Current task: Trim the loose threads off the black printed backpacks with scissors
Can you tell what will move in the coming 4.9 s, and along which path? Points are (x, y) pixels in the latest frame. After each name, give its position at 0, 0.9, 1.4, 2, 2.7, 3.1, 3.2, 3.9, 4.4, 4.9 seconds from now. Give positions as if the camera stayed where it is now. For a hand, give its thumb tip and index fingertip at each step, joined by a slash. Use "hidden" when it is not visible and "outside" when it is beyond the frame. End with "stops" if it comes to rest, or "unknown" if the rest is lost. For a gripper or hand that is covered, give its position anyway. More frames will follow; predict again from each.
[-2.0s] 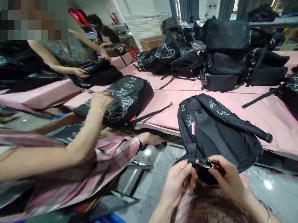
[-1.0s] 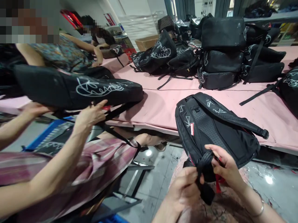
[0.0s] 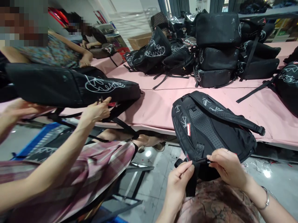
thread snips with red tassel: (208, 161) (213, 151) (185, 156) (187, 155) (191, 157) (194, 154) (193, 154) (191, 160) (205, 159) (199, 161)
left hand: (194, 168)/(196, 163) (195, 165)/(192, 157) (167, 152)/(169, 146) (172, 162)/(169, 157) (175, 156)/(178, 158) (181, 162)/(180, 157) (182, 165)/(180, 157) (182, 161)/(183, 164) (184, 159)/(184, 162) (186, 162)/(188, 165)
right hand: (212, 163)/(206, 161) (204, 152)/(208, 155) (181, 157)/(178, 159) (179, 159)/(178, 157) (183, 159)/(184, 159) (186, 159)/(187, 160) (186, 160)/(188, 160) (185, 164)/(189, 165) (202, 161)/(199, 160) (199, 162)/(200, 167)

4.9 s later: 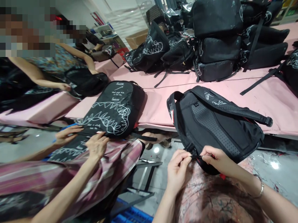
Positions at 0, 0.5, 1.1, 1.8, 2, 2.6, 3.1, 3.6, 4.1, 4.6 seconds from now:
black printed backpack: (217, 126) (216, 127) (216, 126) (216, 127) (217, 127) (217, 127) (217, 128) (213, 133) (199, 137) (189, 138)
thread snips with red tassel: (203, 156) (198, 147) (195, 143) (195, 145) (194, 145) (199, 153) (205, 146) (200, 155) (198, 139) (189, 142)
left hand: (191, 158)/(193, 160) (190, 160)/(190, 160) (183, 160)/(186, 160) (182, 158)/(185, 157) (181, 159)/(185, 160) (183, 159)/(187, 160) (195, 167)/(199, 171) (179, 144)/(181, 138) (179, 146)/(177, 137) (173, 147)/(173, 137)
right hand: (203, 157)/(205, 162) (191, 153)/(194, 154) (188, 146)/(192, 149) (189, 151)/(189, 150) (189, 150)/(188, 149) (198, 155)/(194, 154) (199, 148)/(195, 142) (192, 160)/(192, 156) (190, 141)/(193, 141) (183, 145)/(185, 145)

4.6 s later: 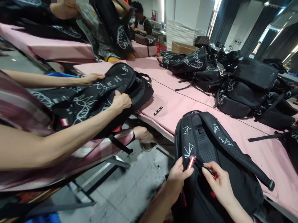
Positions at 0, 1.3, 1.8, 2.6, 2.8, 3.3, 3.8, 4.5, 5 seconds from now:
black printed backpack: (214, 166) (203, 170) (199, 170) (200, 168) (202, 169) (198, 169) (197, 169) (198, 168) (199, 172)
thread snips with red tassel: (210, 170) (201, 152) (194, 148) (188, 143) (186, 154) (203, 136) (186, 147) (183, 152) (181, 159)
left hand: (195, 169)/(193, 155) (184, 177)/(186, 155) (178, 179)/(183, 158) (180, 176)/(183, 157) (181, 176)/(183, 155) (174, 177)/(180, 158) (167, 180)/(178, 158) (168, 181)/(179, 162) (170, 184)/(181, 164)
right hand: (203, 171)/(202, 171) (199, 157)/(198, 152) (190, 156)/(189, 153) (189, 147)/(187, 144) (179, 161)/(181, 157) (200, 137)/(201, 135) (190, 148)/(187, 145) (185, 153)/(183, 151) (184, 160)/(181, 159)

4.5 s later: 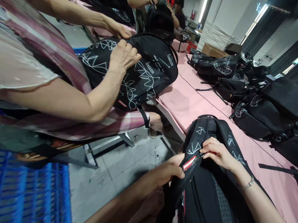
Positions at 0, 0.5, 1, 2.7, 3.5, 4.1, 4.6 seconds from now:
black printed backpack: (215, 178) (217, 183) (220, 186) (222, 172) (244, 182) (251, 186) (240, 179)
thread snips with red tassel: (201, 155) (200, 162) (213, 173) hidden outside outside outside
left hand: (184, 179)/(196, 164) (186, 183)/(198, 167) (190, 187)/(208, 165) (208, 154)/(206, 146) (257, 214)/(255, 221) (263, 213)/(257, 218) (263, 205)/(249, 208)
right hand: (203, 157)/(201, 154) (203, 165)/(200, 162) (217, 178)/(213, 171) unknown

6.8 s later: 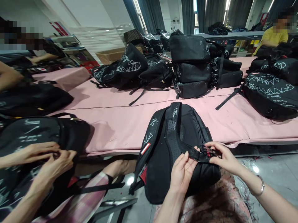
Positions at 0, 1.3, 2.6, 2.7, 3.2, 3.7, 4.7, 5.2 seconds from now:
black printed backpack: (179, 151) (181, 149) (178, 150) (178, 151) (177, 151) (175, 152) (187, 153) (194, 146)
thread snips with red tassel: (210, 152) (209, 153) (208, 152) (209, 153) (208, 155) (207, 146) hidden hidden
left hand: (189, 153)/(189, 152) (194, 154)/(197, 150) (193, 152)/(195, 151) (192, 152)/(194, 152) (193, 156)/(195, 152) (194, 154)/(196, 157) (219, 179)/(216, 179) (208, 162)/(204, 166)
right hand: (208, 158)/(206, 147) (202, 154)/(204, 154) (202, 157)/(204, 152) (203, 158)/(203, 152) (204, 159)/(202, 152) (204, 149)/(203, 141) (197, 168)/(197, 152) (207, 165)/(208, 148)

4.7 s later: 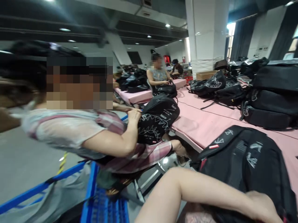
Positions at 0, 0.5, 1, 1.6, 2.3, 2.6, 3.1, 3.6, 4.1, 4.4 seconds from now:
black printed backpack: (247, 173) (259, 172) (248, 168) (248, 171) (249, 170) (249, 171) stops
thread snips with red tassel: hidden hidden (270, 205) (272, 209) (270, 220) (267, 217) (269, 220) outside outside outside
left hand: outside (275, 202)/(268, 201) (261, 208)/(264, 213) (261, 212)/(265, 216) (263, 203)/(253, 208) (256, 200)/(250, 202) (258, 196)/(245, 199) (259, 196)/(245, 201) (258, 194)/(245, 201) (261, 197)/(249, 207)
right hand: (255, 197)/(258, 181) (271, 204)/(278, 189) (277, 214)/(263, 189) (280, 214)/(265, 203) (271, 220)/(265, 217) (265, 214)/(260, 212) (266, 214)/(260, 209) (284, 216)/(277, 211) outside/(280, 221) outside/(276, 214)

